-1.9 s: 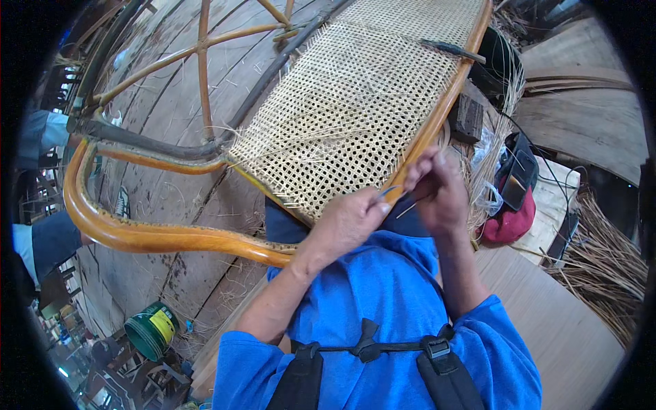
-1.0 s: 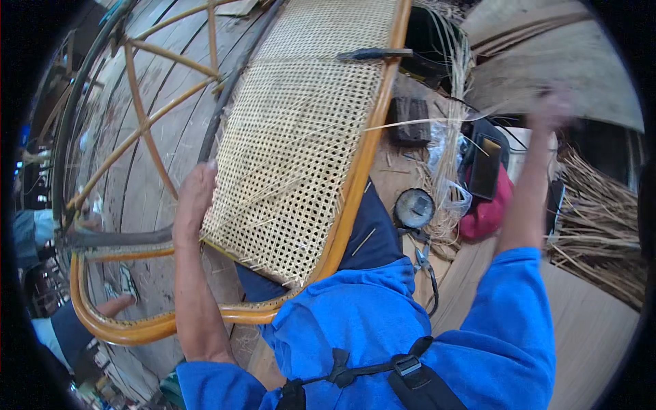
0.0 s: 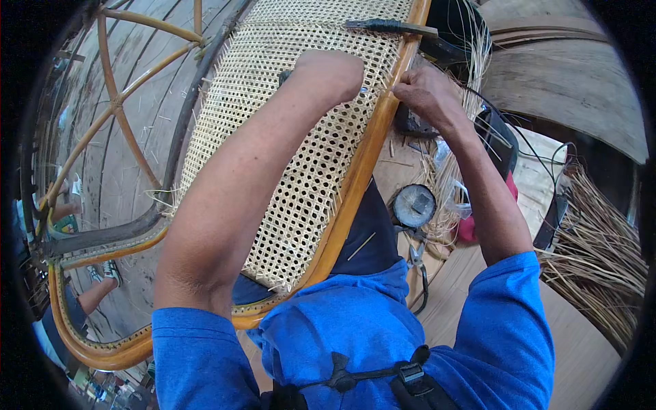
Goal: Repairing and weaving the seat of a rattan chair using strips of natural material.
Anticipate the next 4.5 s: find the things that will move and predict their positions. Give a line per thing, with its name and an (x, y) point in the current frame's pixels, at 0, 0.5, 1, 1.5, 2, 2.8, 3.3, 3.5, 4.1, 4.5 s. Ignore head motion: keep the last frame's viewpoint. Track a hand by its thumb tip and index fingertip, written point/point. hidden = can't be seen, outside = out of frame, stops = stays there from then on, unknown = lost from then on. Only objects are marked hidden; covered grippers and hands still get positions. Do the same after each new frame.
small knife with black wrapped handle: (323, 83) (308, 60) (282, 79) (273, 85) (283, 80) (313, 92) hidden hidden hidden hidden
long thin rattan strip: (390, 90) (393, 91) (380, 92) (369, 92) (374, 92) (322, 91) (375, 97) (377, 98) (360, 94) (325, 112)
left hand: (340, 86)/(341, 85) (351, 83)/(355, 83) (337, 92)/(323, 88) (340, 89)/(325, 89) (344, 94)/(338, 93) (305, 93)/(277, 98) (318, 94)/(314, 96) (318, 100)/(314, 101) (316, 101)/(313, 96) (299, 102)/(285, 103)
right hand: (398, 87)/(407, 92) (399, 87)/(407, 97) (393, 75)/(406, 74) (375, 89)/(387, 91) (379, 93)/(388, 95) (333, 87)/(332, 82) (375, 92)/(384, 94) (376, 94)/(387, 95) (367, 89)/(363, 81) (356, 93)/(355, 87)

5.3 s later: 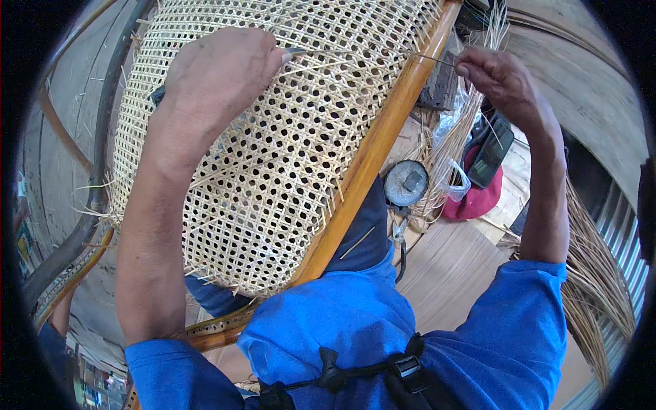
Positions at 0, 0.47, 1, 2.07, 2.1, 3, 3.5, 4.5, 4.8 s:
small knife with black wrapped handle: (287, 52) (295, 55) (264, 70) (435, 124) (439, 131) (412, 121) (394, 44) outside (392, 44)
long thin rattan strip: (426, 57) (434, 51) (429, 51) (489, 112) (493, 122) (423, 134) (466, 53) (423, 64) (413, 55)
left hand: (289, 55)/(256, 61) (292, 53)/(256, 62) (263, 72)/(226, 87) (413, 110)/(387, 111) (457, 144)/(430, 145) (442, 139)/(429, 123) (387, 47)/(380, 36) (386, 39)/(371, 33) (370, 30)/(356, 28)
right hand: (462, 63)/(465, 68) (465, 50)/(470, 60) (458, 51)/(458, 52) (571, 143)/(570, 132) (544, 137)/(545, 121) (415, 146)/(401, 140) (479, 89)/(467, 83) (434, 63)/(434, 73) (435, 56)/(431, 58)

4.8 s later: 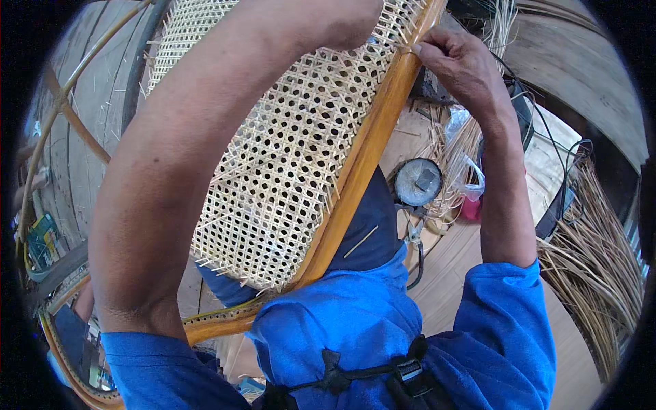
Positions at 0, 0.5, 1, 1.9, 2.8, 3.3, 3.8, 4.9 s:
small knife with black wrapped handle: (371, 39) (262, 67) (276, 56) (311, 32) hidden hidden hidden hidden
long thin rattan strip: (402, 47) (326, 57) (382, 47) (371, 35) (366, 51) (387, 54) (353, 43) (355, 54)
left hand: (343, 28)/(334, 28) (255, 60)/(215, 64) (321, 38)/(305, 41) (320, 38)/(307, 40) (288, 48)/(274, 56) (316, 53)/(313, 52) (296, 51)/(279, 54) (297, 54)/(291, 55)
right hand: (423, 45)/(423, 48) (372, 14)/outside (401, 47)/(414, 53) (387, 41)/(385, 31) (373, 50)/(390, 53) (396, 57)/(403, 60) (360, 46)/(359, 30) (362, 56)/(372, 59)

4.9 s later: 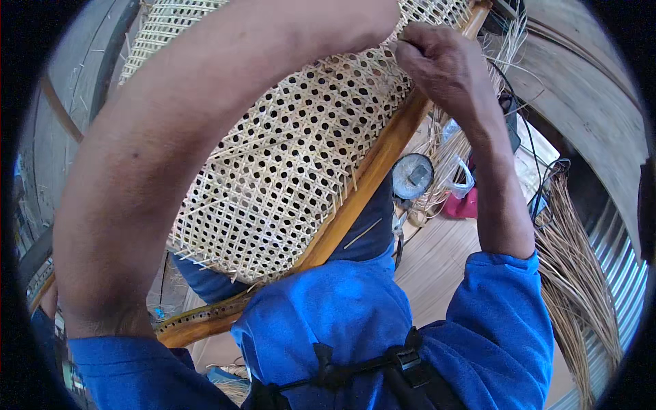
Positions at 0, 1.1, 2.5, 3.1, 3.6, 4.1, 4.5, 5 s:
small knife with black wrapped handle: hidden (115, 113) hidden hidden (307, 31) (291, 28) (275, 36) (275, 40)
long thin rattan strip: (393, 43) (240, 59) (290, 53) (418, 27) (454, 47) (459, 48) (441, 50) (445, 49)
metal pliers with dark handles: (399, 232) (399, 232) (399, 232) (394, 231) (428, 248) hidden hidden hidden
left hand: (343, 27)/(330, 27) (110, 112)/(96, 145) (77, 180)/(70, 182) unknown
right hand: (402, 47)/(406, 53) (156, 92)/(157, 94) (464, 43)/(464, 40) (390, 231)/(399, 224) (414, 252)/(417, 232) (467, 203)/(470, 189) (455, 53)/(459, 46) (461, 51)/(462, 58)

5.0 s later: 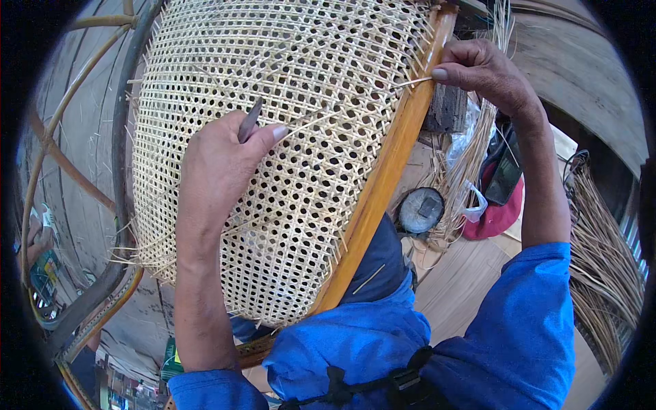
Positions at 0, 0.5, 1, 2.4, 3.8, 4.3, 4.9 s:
small knife with black wrapped handle: (248, 123) (251, 122) (249, 121) (233, 139) (129, 220) (120, 226) (249, 126)
long thin rattan strip: (414, 82) (427, 84) (420, 80) (419, 72) (237, 159) (298, 124) (325, 116)
left hand: (278, 132)/(253, 154) (280, 131)/(251, 153) (279, 129)/(253, 152) (257, 145)/(236, 162) (137, 240)/(133, 242) (127, 239)/(119, 242) (276, 136)/(250, 153)
right hand: (434, 77)/(440, 81) (450, 88)/(457, 84) (437, 77)/(451, 87) (432, 62)/(450, 68) (440, 52)/(455, 57) (428, 61)/(446, 67) (428, 68)/(434, 71)

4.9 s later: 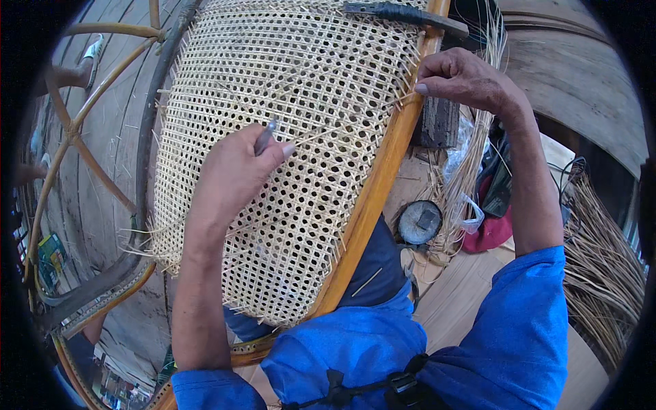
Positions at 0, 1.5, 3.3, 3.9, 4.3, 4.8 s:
small knife with black wrapped handle: (263, 138) (256, 124) (376, 81) (332, 120) stops
long thin rattan strip: (328, 131) (307, 131) (437, 82) (437, 82) hidden hidden
metal pliers with dark handles: (412, 279) (412, 279) (425, 117) (412, 269) stops
left hand: (286, 148)/(263, 161) (281, 131)/(260, 147) (395, 98)/(388, 101) (385, 89)/(378, 97) (385, 88)/(381, 94) (392, 95)/(384, 102)
right hand: (416, 89)/(423, 91) (445, 228)/(446, 218) (414, 128)/(435, 134) (433, 226)/(438, 212) (401, 105)/(404, 89) (409, 92)/(411, 86)

